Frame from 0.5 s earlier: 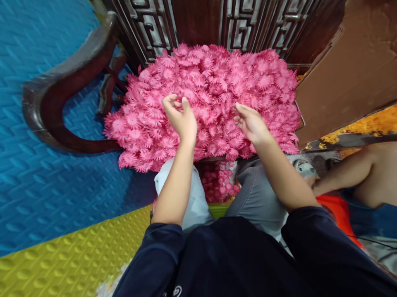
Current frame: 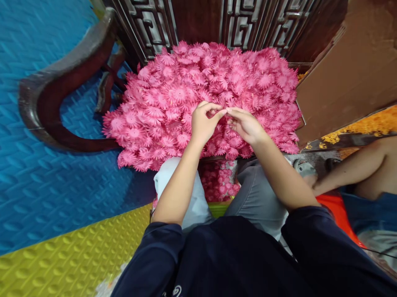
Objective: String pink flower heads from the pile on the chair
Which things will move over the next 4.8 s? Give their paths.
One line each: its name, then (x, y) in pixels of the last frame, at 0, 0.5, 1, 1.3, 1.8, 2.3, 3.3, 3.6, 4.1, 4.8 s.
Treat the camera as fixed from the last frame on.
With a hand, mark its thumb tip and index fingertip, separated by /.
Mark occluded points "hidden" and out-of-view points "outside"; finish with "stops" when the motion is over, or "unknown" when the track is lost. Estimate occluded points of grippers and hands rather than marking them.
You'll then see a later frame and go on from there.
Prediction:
thin stringing thread: (226, 110) (226, 110) (228, 110) (226, 108) (227, 108) (223, 107) (225, 108) (224, 107) (226, 106) (220, 100)
left hand: (225, 111)/(222, 111) (223, 110)/(223, 111) (227, 110)/(224, 112) (224, 109)/(223, 114) (222, 106)/(223, 111) (203, 96)/(200, 109) (221, 111)/(218, 113) (219, 108)/(217, 107) (225, 108)/(223, 109) (192, 94)/(192, 99)
right hand: (227, 111)/(226, 110) (226, 111)/(225, 111) (227, 110)/(227, 110) (228, 108)/(227, 109) (229, 107)/(229, 110) (234, 103)/(234, 108) (228, 104)/(226, 106) (229, 104)/(227, 105) (227, 107)/(225, 107) (246, 97)/(242, 101)

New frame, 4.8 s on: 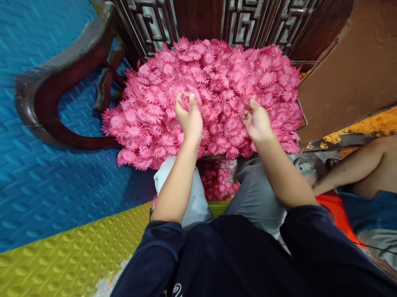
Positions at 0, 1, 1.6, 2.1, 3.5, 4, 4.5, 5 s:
thin stringing thread: (221, 98) (225, 106) (225, 108) (216, 101) (220, 102) (219, 107) (223, 106) (224, 108)
left hand: (193, 92)/(193, 97) (223, 106)/(223, 108) (223, 109)/(224, 111) (195, 91)/(194, 100) (208, 97)/(210, 97) (218, 101)/(219, 100) (220, 105)/(215, 96) (223, 108)/(217, 100)
right hand: (248, 96)/(243, 100) (226, 106)/(226, 105) (225, 108)/(227, 108) (235, 101)/(234, 104) (228, 105)/(230, 105) (218, 113)/(219, 110) (225, 107)/(228, 109) (224, 109)/(226, 111)

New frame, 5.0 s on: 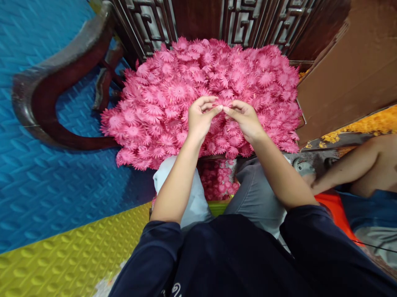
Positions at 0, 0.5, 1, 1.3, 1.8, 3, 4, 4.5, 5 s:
thin stringing thread: (223, 107) (224, 104) (219, 91) (217, 101) (226, 104) (225, 106) (224, 103) (221, 96) (221, 104)
left hand: (222, 108)/(216, 100) (221, 103)/(213, 101) (187, 89)/(176, 86) (198, 97)/(188, 90) (203, 97)/(199, 97) (223, 109)/(221, 111) (220, 98)/(215, 109) (204, 92)/(205, 100) (222, 101)/(221, 106)
right hand: (223, 109)/(225, 110) (224, 106)/(222, 111) (255, 90)/(247, 90) (234, 103)/(233, 102) (249, 106)/(249, 108) (228, 107)/(226, 106) (228, 105)/(224, 107) (236, 101)/(232, 98) (221, 111)/(221, 107)

